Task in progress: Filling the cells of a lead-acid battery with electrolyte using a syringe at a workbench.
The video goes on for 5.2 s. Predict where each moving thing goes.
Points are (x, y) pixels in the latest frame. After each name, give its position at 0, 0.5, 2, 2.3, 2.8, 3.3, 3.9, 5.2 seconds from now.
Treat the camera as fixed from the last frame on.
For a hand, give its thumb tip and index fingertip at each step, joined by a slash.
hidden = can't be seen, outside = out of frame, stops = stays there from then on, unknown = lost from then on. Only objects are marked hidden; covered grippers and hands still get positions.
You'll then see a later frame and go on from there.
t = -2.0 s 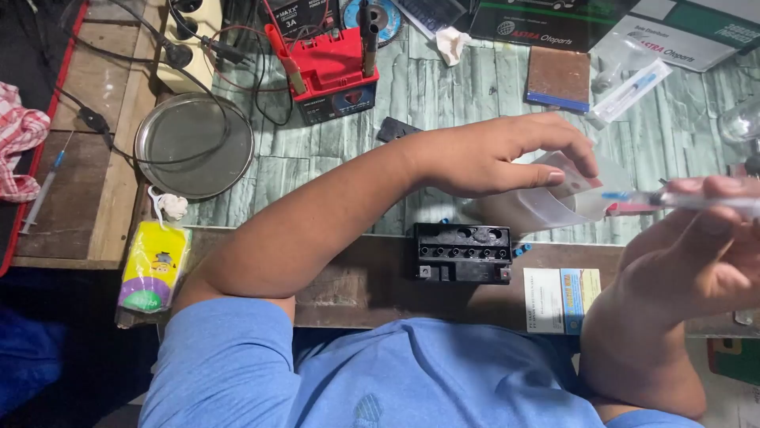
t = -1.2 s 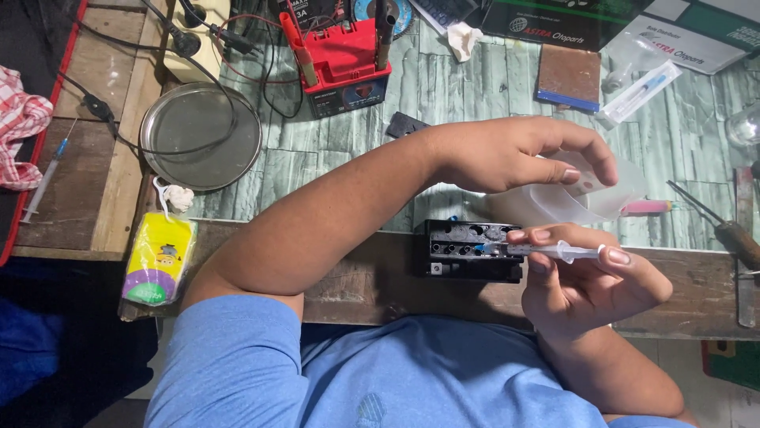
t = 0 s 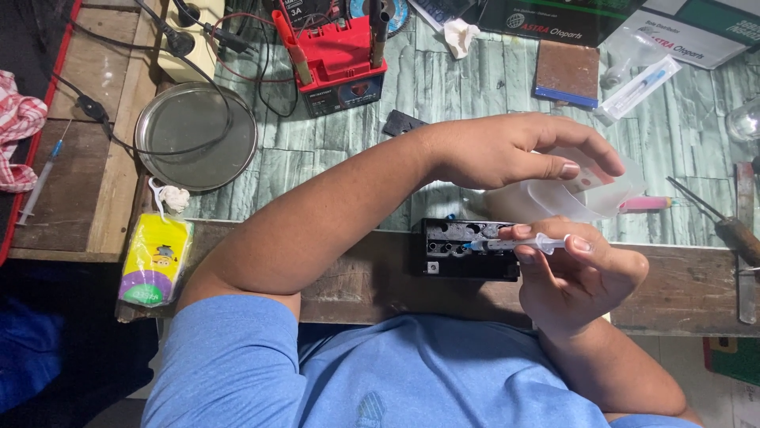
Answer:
clear syringe with blue needle hub: (515, 245) (510, 247) (651, 167) (661, 166) (631, 166) (627, 153) (630, 150) (675, 160)
left hand: (578, 169)/(617, 175) (581, 170)/(642, 85) (610, 153)/(640, 135) (645, 167)/(676, 131) (637, 176)/(670, 141) (632, 157)/(649, 131) (638, 152)/(652, 131) (591, 153)/(604, 139)
right hand: (531, 250)/(582, 253) (531, 249)/(574, 256) (641, 170)/(722, 169) (623, 175)/(702, 166) (591, 181)/(669, 146) (587, 166)/(649, 139) (585, 171)/(639, 136) (658, 162)/outside

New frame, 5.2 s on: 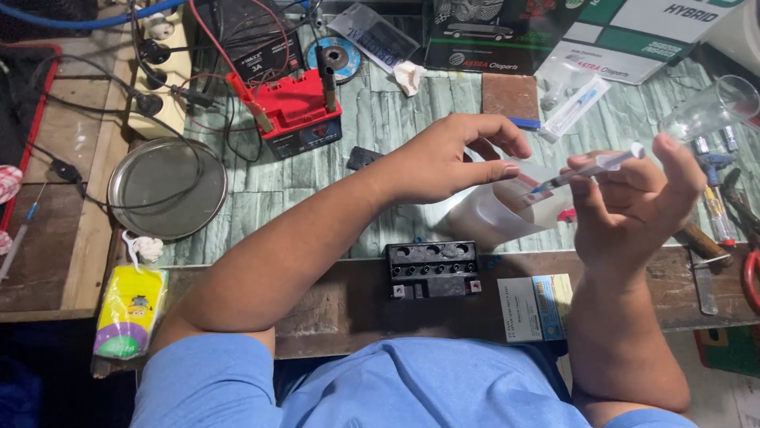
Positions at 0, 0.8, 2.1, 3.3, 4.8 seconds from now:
clear syringe with blue needle hub: (588, 170) (503, 254) (461, 260) (534, 254) (539, 170)
left hand: (518, 170)/(527, 157) (518, 168)/(524, 161) (515, 176)/(524, 162) (525, 166)/(530, 144) (540, 175)/(554, 153)
right hand: (577, 173)/(654, 146) (499, 255)/(567, 255) (467, 265)/(510, 260) (539, 257)/(608, 243) (517, 184)/(549, 156)

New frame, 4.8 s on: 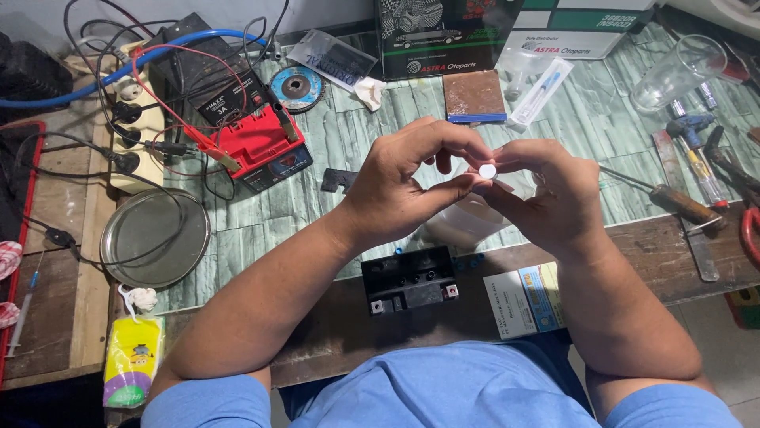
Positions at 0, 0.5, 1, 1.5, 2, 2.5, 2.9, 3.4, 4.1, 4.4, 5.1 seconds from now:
clear syringe with blue needle hub: (484, 172) (483, 172) (484, 171) (483, 168) (485, 167) (502, 176) (587, 200) (443, 262) (425, 268) (424, 268) (551, 159)
left hand: (482, 179)/(486, 158) (480, 178)/(482, 159) (482, 180)/(480, 161) (481, 175)/(482, 152) (474, 174)/(480, 145) (467, 180)/(467, 153) (460, 179)/(469, 166) (461, 181)/(469, 167) (461, 176)/(471, 160) stops
right hand: (474, 187)/(496, 156) (473, 187)/(495, 165) (474, 186)/(498, 166) (476, 182)/(499, 164) (479, 184)/(520, 152) (499, 179)/(531, 158) (595, 200)/(607, 194) (448, 272)/(486, 250) (424, 274)/(452, 254) (425, 274)/(444, 255) (539, 163)/(587, 132)

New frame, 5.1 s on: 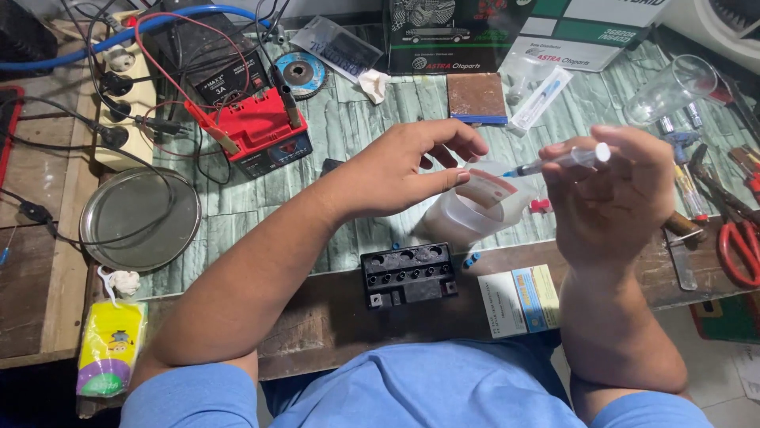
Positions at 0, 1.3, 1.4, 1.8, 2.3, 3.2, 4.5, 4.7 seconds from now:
clear syringe with blue needle hub: (560, 162) (496, 174) (496, 174) (495, 173) (494, 171) (565, 213) (432, 260) (431, 260)
left hand: (466, 176)/(484, 155) (494, 179)/(499, 164) (495, 181)/(499, 165) (496, 181)/(496, 169) (493, 179)/(496, 160) (476, 169)/(488, 158) stops
right hand: (548, 165)/(598, 137) (481, 183)/(496, 168) (478, 184)/(494, 170) (476, 187)/(491, 173) (477, 185)/(490, 170) (580, 215)/(591, 205) (438, 266)/(470, 253) (439, 266)/(472, 256)

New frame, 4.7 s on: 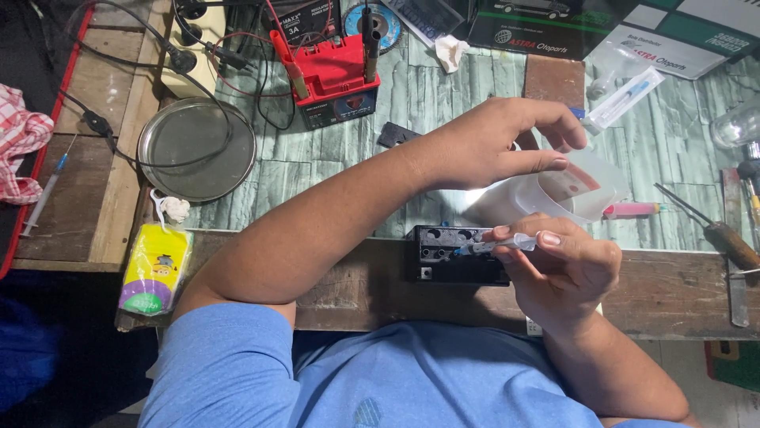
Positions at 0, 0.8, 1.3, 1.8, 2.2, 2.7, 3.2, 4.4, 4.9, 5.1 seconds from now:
clear syringe with blue needle hub: (499, 244) (579, 239) (617, 157) (600, 160) (593, 161) (594, 159) (596, 159) (703, 193) (524, 237) (514, 239)
left hand: (565, 159)/(579, 149) (565, 155)/(579, 146) (604, 163)/(615, 133) (605, 176)/(633, 131) (599, 169)/(629, 137) (607, 168)/(633, 130) (617, 169)/(643, 120) (565, 165)/(580, 149) stops
right hand: (504, 251)/(551, 247) (584, 240)/(659, 244) (594, 170)/(681, 138) (572, 177)/(626, 151) (569, 173)/(621, 153) (568, 176)/(618, 159) (568, 176)/(622, 148) (727, 191)/(733, 188) (520, 244)/(584, 231) (511, 245)/(568, 234)

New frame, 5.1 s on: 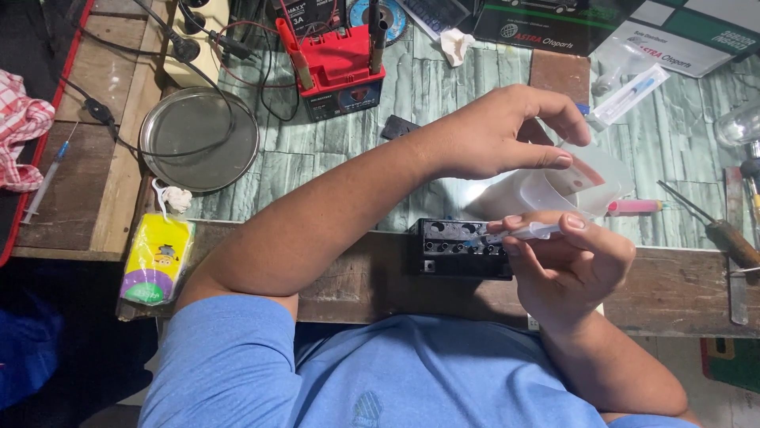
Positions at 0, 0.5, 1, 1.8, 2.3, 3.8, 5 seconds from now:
clear syringe with blue needle hub: (517, 234) (506, 239) (502, 242) (654, 158) (697, 138) (603, 148) (605, 146)
left hand: (569, 160)/(584, 146) (569, 160)/(581, 148) (570, 160)/(583, 147) (609, 135)/(612, 130) (615, 147)/(618, 133) (610, 155)/(635, 126) (620, 155)/(640, 127)
right hand: (513, 240)/(571, 230) (511, 245)/(560, 241) (514, 246)/(555, 243) (650, 154)/(741, 148) (707, 134)/outside (572, 165)/(626, 137) (567, 166)/(627, 137)

